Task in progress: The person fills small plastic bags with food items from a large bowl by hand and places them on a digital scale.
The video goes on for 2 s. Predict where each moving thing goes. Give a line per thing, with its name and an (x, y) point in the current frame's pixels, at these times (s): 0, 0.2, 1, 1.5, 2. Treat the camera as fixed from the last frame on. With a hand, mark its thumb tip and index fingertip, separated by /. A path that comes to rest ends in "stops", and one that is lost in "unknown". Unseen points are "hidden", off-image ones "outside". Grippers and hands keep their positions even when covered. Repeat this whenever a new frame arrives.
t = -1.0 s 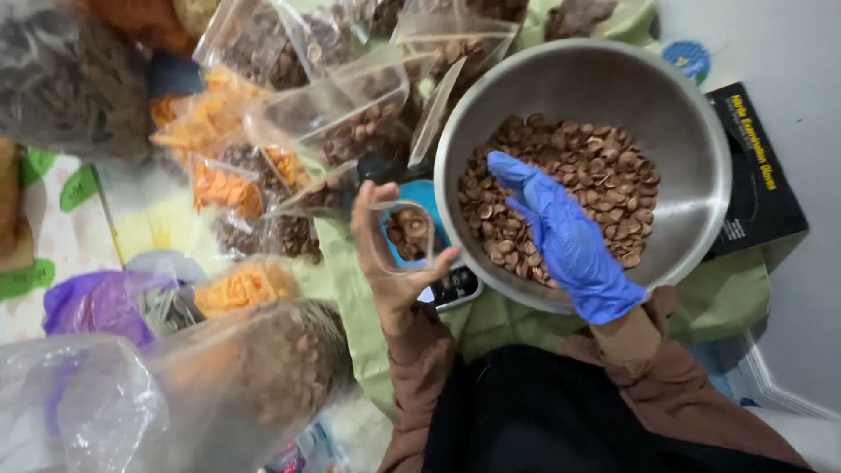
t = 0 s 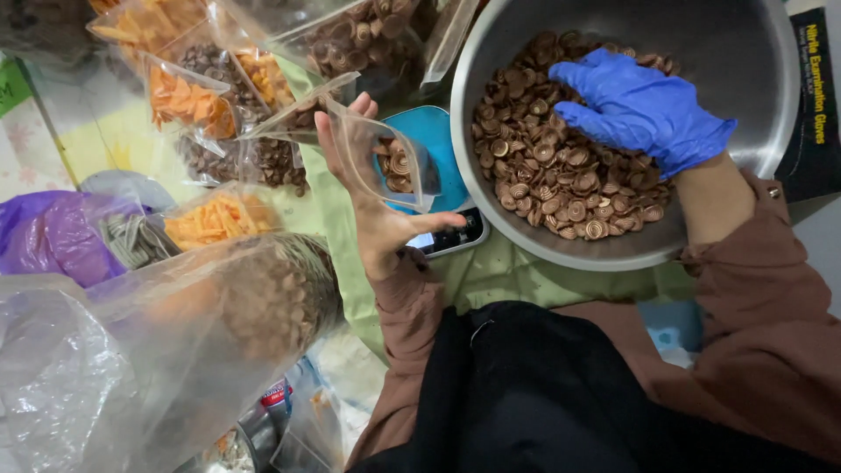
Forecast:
left hand: (462, 220)/(318, 120) (459, 220)/(316, 124) (427, 231)/(272, 142) (425, 229)/(269, 144) (467, 217)/(324, 120)
right hand: (561, 111)/(551, 66) (561, 116)/(548, 70) (563, 119)/(552, 71) (563, 119)/(553, 71) (516, 204)/(492, 93)

